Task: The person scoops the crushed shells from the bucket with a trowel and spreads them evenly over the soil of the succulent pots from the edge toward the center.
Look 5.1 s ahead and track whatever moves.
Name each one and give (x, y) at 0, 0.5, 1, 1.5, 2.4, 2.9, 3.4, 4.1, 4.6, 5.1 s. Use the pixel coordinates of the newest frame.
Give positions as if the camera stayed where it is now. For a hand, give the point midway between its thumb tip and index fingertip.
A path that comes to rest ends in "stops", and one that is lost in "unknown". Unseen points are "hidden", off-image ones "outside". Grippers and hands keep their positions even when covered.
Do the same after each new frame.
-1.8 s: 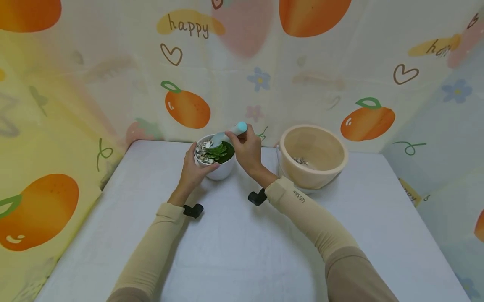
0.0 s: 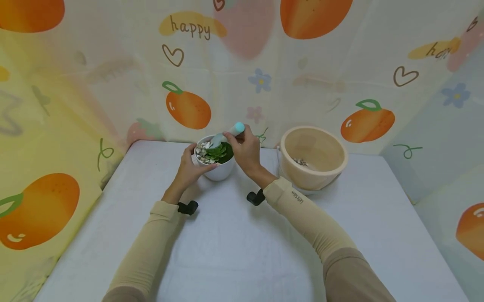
light blue trowel: (228, 135) (227, 134) (227, 132) (227, 134) (226, 135) (229, 133) (234, 134) (239, 134) (244, 133) (252, 131)
right hand: (224, 132) (223, 130) (224, 129) (224, 131) (223, 131) (229, 129) (235, 128) (241, 129) (248, 125) (257, 124)

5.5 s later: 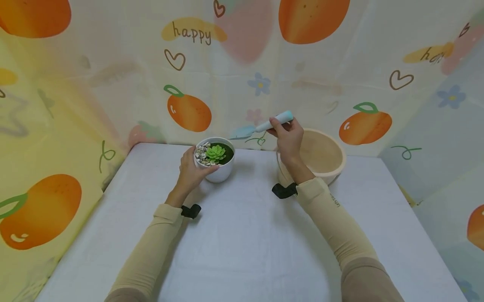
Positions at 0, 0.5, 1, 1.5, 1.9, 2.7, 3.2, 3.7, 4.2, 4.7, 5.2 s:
light blue trowel: (261, 128) (274, 126) (289, 127) (307, 125) (318, 124) (322, 135) (319, 142) (317, 148) (311, 152) (303, 154) (303, 153)
left hand: (203, 156) (206, 150) (219, 146) (233, 143) (242, 145) (259, 148) (271, 154) (281, 157) stops
right hand: (268, 119) (282, 117) (299, 117) (318, 114) (329, 113) (328, 123) (320, 131) (314, 138) (304, 144) (295, 148) (297, 145)

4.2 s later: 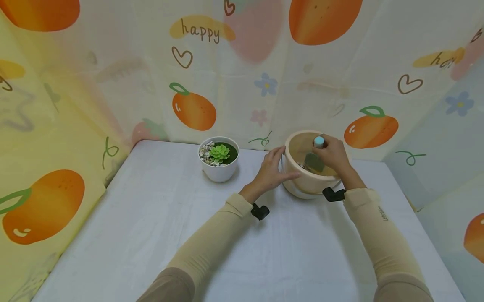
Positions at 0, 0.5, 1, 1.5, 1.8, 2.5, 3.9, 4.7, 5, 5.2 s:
light blue trowel: (316, 154) (308, 156) (309, 155) (310, 156) (312, 155) (314, 154) (321, 149) (331, 145) stops
scoop of crushed shells: hidden hidden hidden hidden hidden hidden (297, 158) (303, 149) stops
right hand: (309, 146) (301, 150) (302, 147) (305, 147) (307, 145) (309, 144) (328, 134) (343, 131) (347, 131) (348, 131)

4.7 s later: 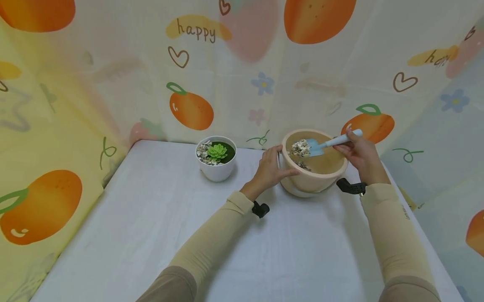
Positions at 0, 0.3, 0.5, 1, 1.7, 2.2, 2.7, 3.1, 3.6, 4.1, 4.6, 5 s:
light blue trowel: (327, 143) (330, 144) (331, 144) (329, 146) (330, 145) (330, 143) (329, 141) (326, 138) (322, 138) (317, 138) (309, 136) (303, 136)
scoop of crushed shells: (300, 148) (303, 148) (303, 149) (302, 150) (302, 148) (302, 146) (301, 144) (297, 142) (292, 141) (287, 141) (280, 140) (275, 139)
left hand: (285, 158) (285, 158) (285, 158) (283, 157) (281, 157) (278, 157) (271, 157) (268, 155) (265, 154) (262, 153) (259, 151) (254, 150)
right hand: (339, 129) (343, 129) (344, 130) (344, 131) (344, 131) (345, 130) (346, 127) (342, 125) (338, 124) (333, 124) (325, 124) (319, 124)

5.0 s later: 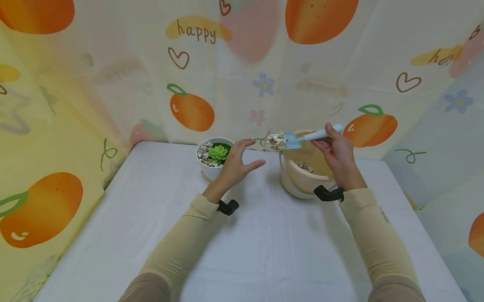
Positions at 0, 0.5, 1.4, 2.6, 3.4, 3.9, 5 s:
light blue trowel: (305, 138) (294, 137) (283, 136) (267, 136) (255, 137) (248, 140) (245, 143)
scoop of crushed shells: (276, 140) (267, 139) (255, 139) (240, 138) (228, 139) (223, 143) (220, 146)
left hand: (255, 151) (247, 150) (238, 148) (222, 146) (210, 145) (204, 150) (204, 155)
right hand: (320, 125) (310, 124) (298, 125) (282, 124) (269, 126) (262, 129) (256, 133)

